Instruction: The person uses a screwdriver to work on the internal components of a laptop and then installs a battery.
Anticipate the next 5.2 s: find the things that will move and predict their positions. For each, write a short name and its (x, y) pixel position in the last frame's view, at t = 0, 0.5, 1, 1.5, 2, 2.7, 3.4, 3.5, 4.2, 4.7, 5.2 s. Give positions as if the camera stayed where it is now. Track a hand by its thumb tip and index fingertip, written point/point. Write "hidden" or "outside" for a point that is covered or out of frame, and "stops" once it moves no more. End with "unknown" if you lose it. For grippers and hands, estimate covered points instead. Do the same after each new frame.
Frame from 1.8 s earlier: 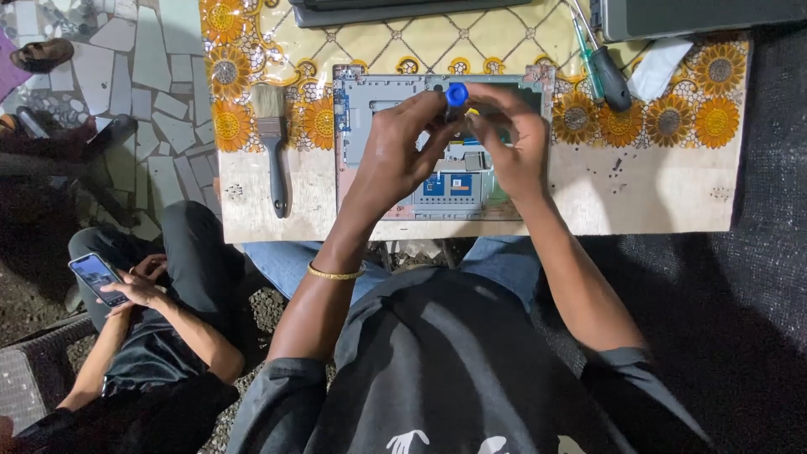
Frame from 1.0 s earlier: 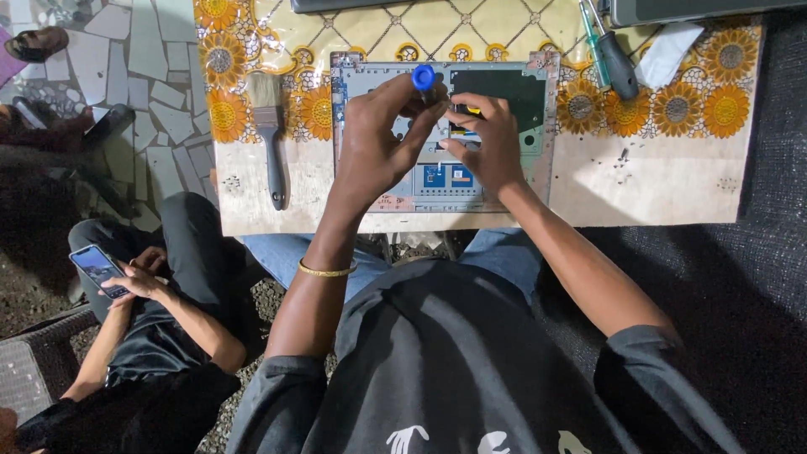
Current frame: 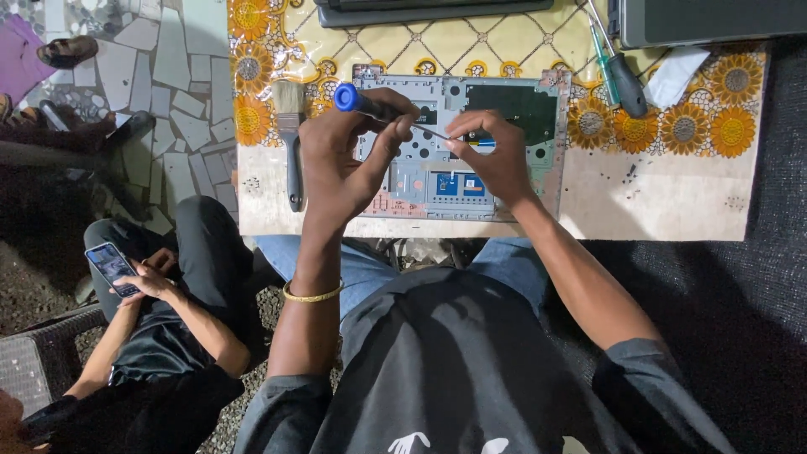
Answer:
black screwdriver with blue cap: (388, 115) (357, 124) (364, 139) (382, 166) (373, 191) (366, 156) (407, 126) (408, 125) (459, 107) (462, 91) (460, 92)
left hand: (405, 119)/(414, 105) (371, 125)/(376, 109) (378, 141)/(379, 125) (385, 172)/(393, 157) (378, 197)/(379, 191) (377, 154)/(384, 142) (412, 130)/(426, 122) (414, 130)/(428, 122) (463, 131)/(446, 97) (456, 112)/(459, 101) (457, 106)/(478, 89)
right hand: (446, 140)/(451, 139) (489, 136)/(494, 130) (510, 131)/(503, 127) (496, 128)/(491, 127) (470, 139)/(462, 140) (453, 125)/(461, 108) (446, 138)/(445, 122) (445, 139)/(445, 123) (439, 104)/(461, 88) (434, 92)/(471, 78) (448, 93)/(449, 69)

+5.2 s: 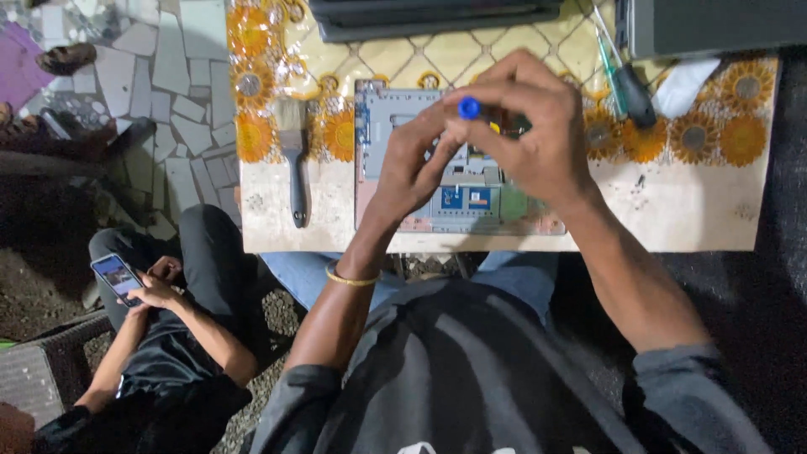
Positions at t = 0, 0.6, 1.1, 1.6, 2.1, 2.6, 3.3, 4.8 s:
black screwdriver with blue cap: (465, 119) (467, 121) (478, 135) (476, 211) (536, 227) (539, 226) (498, 229) (486, 228)
left hand: (462, 134)/(483, 113) (462, 138)/(464, 132) (475, 143)/(485, 151) (492, 218)/(496, 205) (521, 242)/(530, 232) (516, 241)/(525, 231) (473, 253)/(479, 237) (460, 255)/(466, 239)
right hand: (452, 120)/(453, 95) (439, 119)/(470, 111) (465, 127)/(469, 117) (709, 197)/(696, 199) (674, 236)/(666, 234) (644, 211)/(637, 208) (608, 165)/(610, 150) (588, 154)/(593, 144)

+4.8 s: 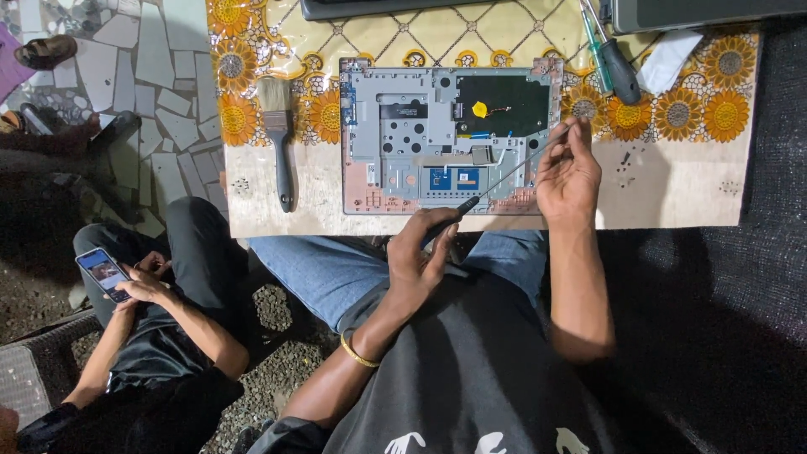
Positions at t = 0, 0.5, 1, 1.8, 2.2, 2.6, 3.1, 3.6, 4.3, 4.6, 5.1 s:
black screwdriver with blue cap: (477, 201) (466, 202) (467, 203) (461, 208) (456, 205) (452, 202) (448, 167) (482, 176) (531, 175) (563, 174) (547, 176)
left hand: (451, 228)/(457, 212) (438, 232)/(441, 217) (440, 233)/(444, 218) (433, 234)/(436, 219) (428, 229)/(427, 216) (433, 225)/(423, 214) (417, 181)/(425, 166) (482, 176)/(488, 165) (533, 179)/(536, 171) (565, 175)/(569, 165) (550, 177)/(556, 168)
right hand: (577, 130)/(583, 120) (566, 129)/(569, 120) (567, 130)/(570, 121) (572, 132)/(580, 124) (563, 137)/(573, 129) (550, 140)/(545, 133) (572, 165)/(566, 160) (523, 181)/(530, 161) (530, 185)/(527, 164) (549, 198)/(552, 185) (544, 201)/(533, 181)

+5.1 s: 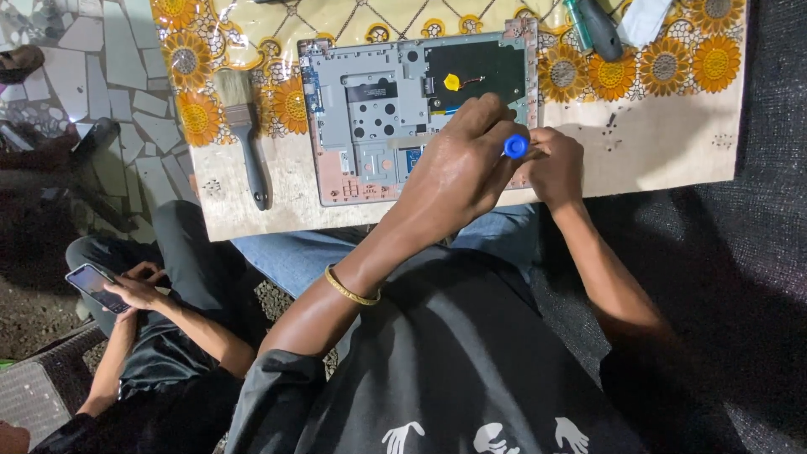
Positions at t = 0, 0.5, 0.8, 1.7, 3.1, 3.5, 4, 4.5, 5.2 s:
black screwdriver with blue cap: (518, 150) (509, 145) (510, 145) (482, 139) (487, 137) (496, 135) (514, 143) (518, 151) (517, 154)
left hand: (522, 151)/(528, 141) (513, 147)/(519, 137) (515, 144)/(522, 136) (495, 135)/(499, 132) (501, 133)/(495, 134) (508, 129)/(502, 131) (522, 137)/(514, 137) (524, 147)/(518, 147) (521, 150)/(517, 148)
right hand: (528, 173)/(515, 153) (522, 158)/(516, 140) (519, 156)/(515, 146) (506, 155)/(511, 146) (531, 155)/(525, 141) (511, 161)/(516, 147) (514, 161)/(519, 148) (523, 167)/(523, 143) (539, 160)/(519, 143)

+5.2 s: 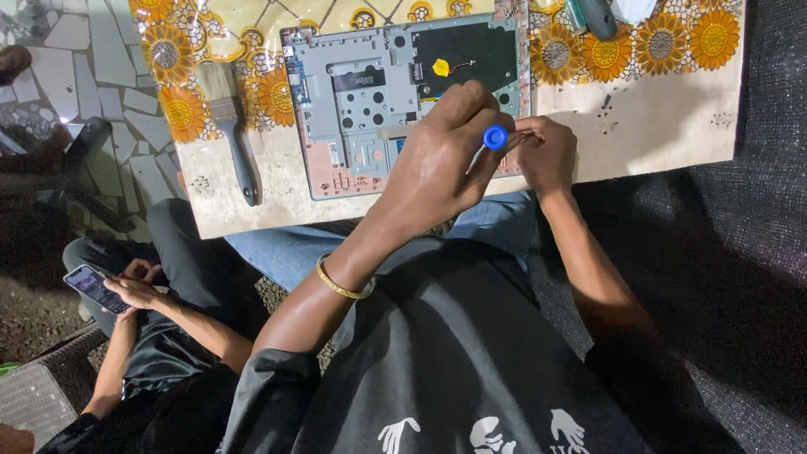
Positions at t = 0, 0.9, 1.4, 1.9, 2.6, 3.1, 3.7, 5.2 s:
black screwdriver with blue cap: (504, 140) (499, 136) (443, 115) (439, 120) (440, 119) (436, 116) (443, 122) (562, 89)
left hand: (508, 136)/(504, 133) (510, 136)/(504, 127) (454, 110)/(456, 108) (449, 117)/(454, 115) (450, 113)/(453, 114) (440, 114)/(442, 112) (452, 120)/(454, 117) (555, 123)/(559, 76)
right hand: (533, 145)/(512, 129) (512, 137)/(509, 131) (507, 135)/(511, 127) (505, 134)/(509, 125) (502, 133)/(506, 125) (497, 138)/(500, 124) (518, 126)/(511, 119) (544, 91)/(566, 71)

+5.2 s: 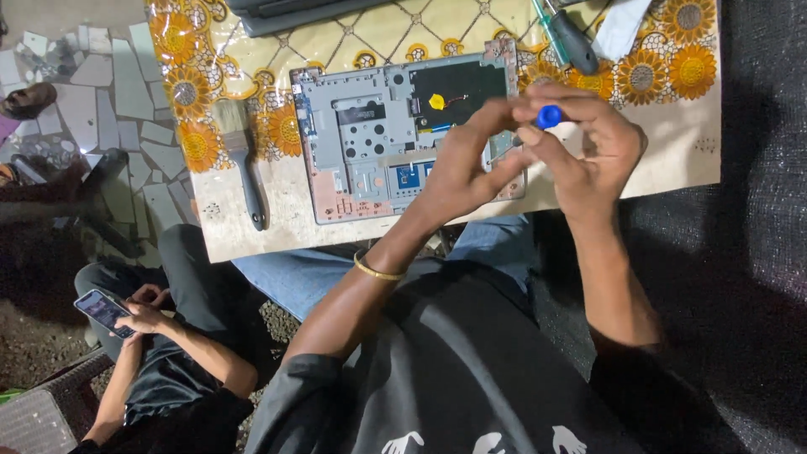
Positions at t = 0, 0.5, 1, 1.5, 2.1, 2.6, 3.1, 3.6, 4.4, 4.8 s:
black screwdriver with blue cap: (540, 124) (541, 116) (556, 141) (541, 145) (542, 144) (383, 173) (323, 196) (489, 176) (487, 170) (452, 179)
left hand: (535, 154)/(538, 112) (530, 139)/(534, 123) (540, 156)/(548, 149) (536, 160)/(542, 146) (540, 153)/(547, 146) (389, 176)/(393, 162) (293, 212)/(302, 201) (480, 195)/(484, 174) (481, 188)/(487, 167) (445, 197)/(448, 175)
right hand: (523, 125)/(541, 108) (516, 113)/(554, 109) (519, 126)/(548, 132) (518, 151)/(532, 139) (524, 138)/(554, 143) (536, 428)/(494, 375) unknown

